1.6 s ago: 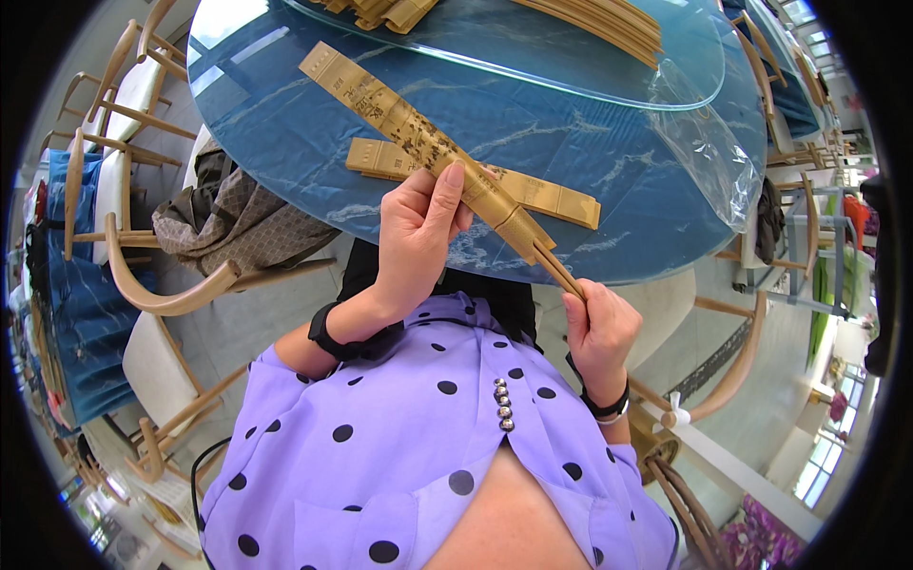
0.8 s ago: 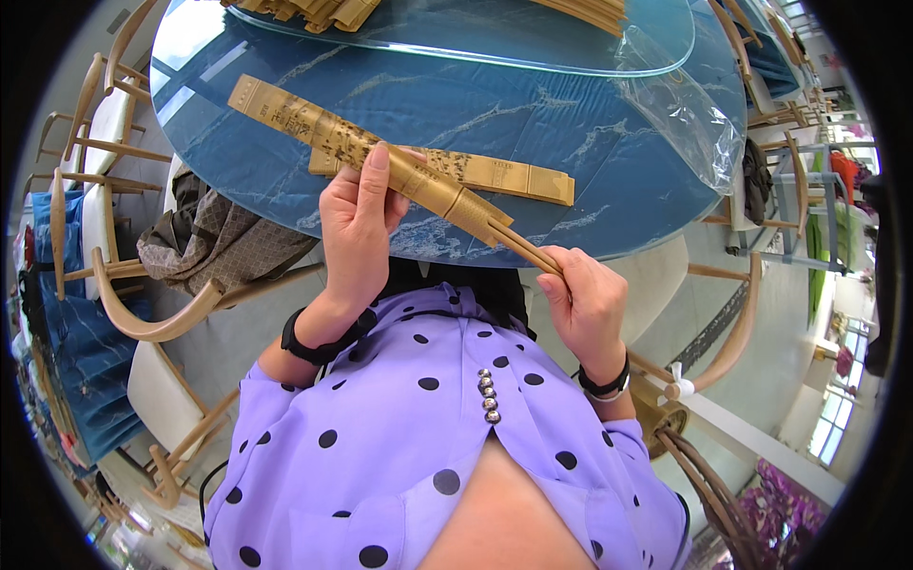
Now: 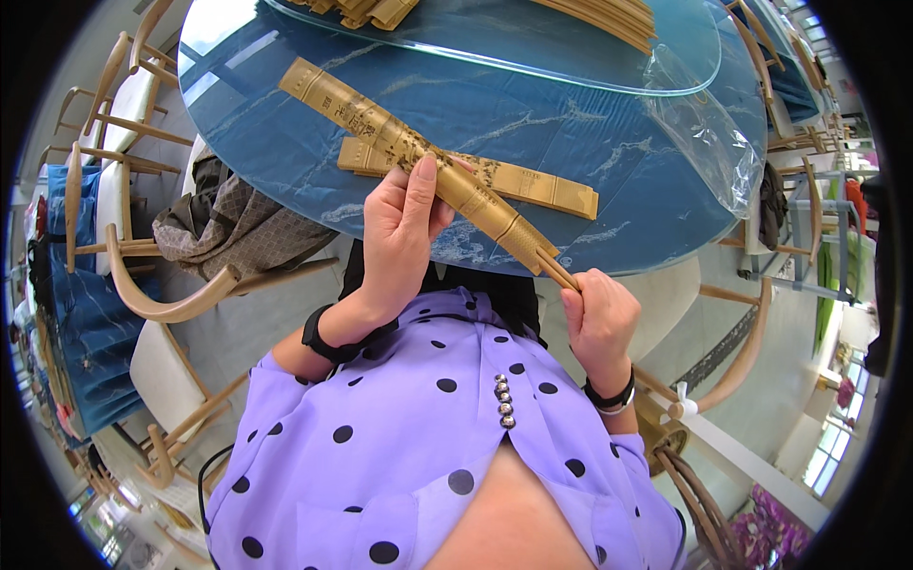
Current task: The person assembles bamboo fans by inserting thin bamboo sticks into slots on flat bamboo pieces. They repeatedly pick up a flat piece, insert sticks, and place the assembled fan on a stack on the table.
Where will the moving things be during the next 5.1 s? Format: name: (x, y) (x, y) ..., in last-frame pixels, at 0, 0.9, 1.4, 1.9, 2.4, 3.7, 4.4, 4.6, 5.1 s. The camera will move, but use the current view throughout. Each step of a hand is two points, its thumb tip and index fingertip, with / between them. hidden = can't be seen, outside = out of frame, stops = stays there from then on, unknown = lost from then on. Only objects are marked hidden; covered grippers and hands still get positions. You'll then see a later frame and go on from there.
gold printed paper sleeve: (419, 158) (439, 171) (435, 179) (431, 168) (442, 170) (457, 180) (455, 164) (466, 162) outside
pair of bamboo chopsticks: (558, 271) (573, 280) (576, 283) (530, 293) (505, 296) hidden hidden hidden hidden
left hand: (423, 156)/(467, 169) (431, 168)/(470, 180) (411, 156)/(454, 174) (404, 131)/(437, 160) (438, 135)/(464, 166) (464, 149)/(475, 185) (462, 136)/(476, 171) (477, 156)/(484, 187) outside
right hand: (554, 285)/(572, 287) (557, 288)/(575, 292) (553, 289)/(577, 290) (510, 316)/(539, 293) (498, 326)/(506, 305) (499, 320)/(502, 308) (500, 307)/(509, 297) (498, 308)/(510, 299) (512, 292)/(535, 286)

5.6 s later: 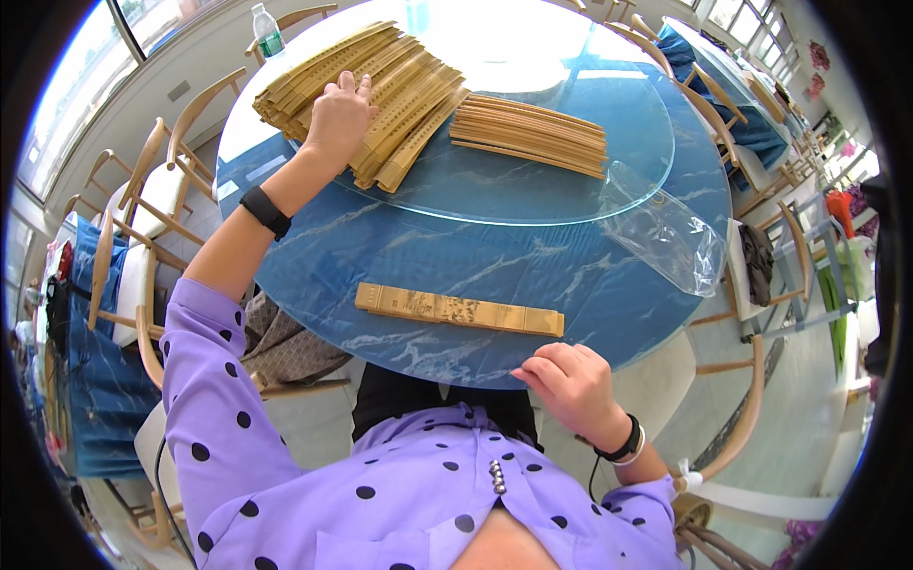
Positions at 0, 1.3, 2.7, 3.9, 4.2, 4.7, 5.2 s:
gold printed paper sleeve: (459, 309) (459, 309) (459, 309) (482, 323) (448, 349) stops
pair of bamboo chopsticks: hidden hidden (535, 383) (547, 295) (520, 310) (522, 311) (515, 311)
left hand: (372, 110)/(366, 80) (396, 339)/(392, 294) (464, 359)/(484, 330) (482, 351)/(483, 288) (514, 385)/(522, 330) (509, 398)/(518, 348) (514, 390)/(512, 356)
right hand: (518, 374)/(533, 370) (542, 160)/(551, 149) (528, 391)/(548, 383) (547, 341)/(540, 351) (531, 359)/(529, 373) (524, 379)/(514, 374) (519, 375)/(519, 370)

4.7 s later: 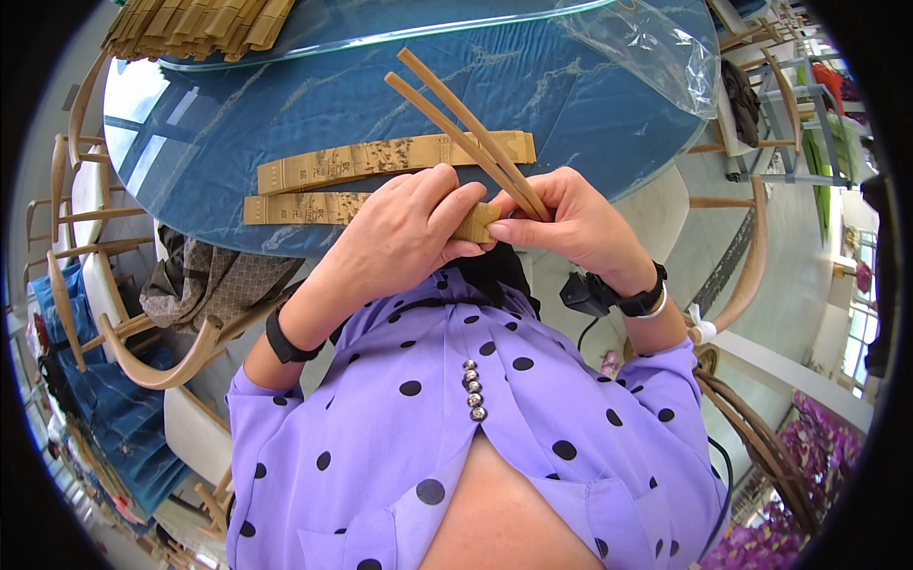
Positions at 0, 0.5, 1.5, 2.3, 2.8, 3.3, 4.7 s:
gold printed paper sleeve: (364, 209) (366, 212) (350, 202) (345, 187) (324, 158) (316, 165) (337, 170)
pair of bamboo chopsticks: (472, 137) (462, 139) (547, 202) (565, 212) (516, 210) (506, 219) (511, 225)
left hand: (481, 259)/(478, 189) (486, 246)/(472, 201) (467, 226)/(462, 180) (460, 217)/(457, 164) (402, 196)/(419, 197) (414, 198)/(430, 199) (412, 198)/(439, 209)
right hand: (496, 231)/(480, 225) (488, 225)/(486, 218) (590, 219)/(611, 192) (565, 229)/(584, 194) (521, 232)/(537, 193) (508, 240)/(520, 201) (509, 237)/(514, 201)

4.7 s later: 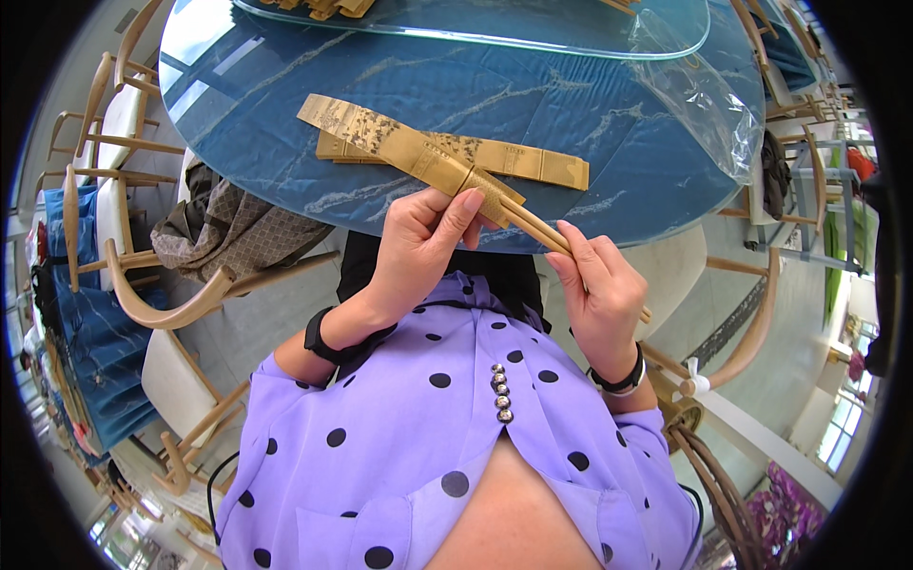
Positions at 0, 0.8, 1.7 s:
gold printed paper sleeve: (408, 150) (324, 133) (343, 134)
pair of bamboo chopsticks: (556, 242) (515, 205) (524, 207)
left hand: (477, 195)/(495, 211) (379, 138)/(423, 142) (411, 150)/(445, 148)
right hand: (552, 254)/(564, 221) (587, 253)/(601, 223) (602, 264)/(612, 264)

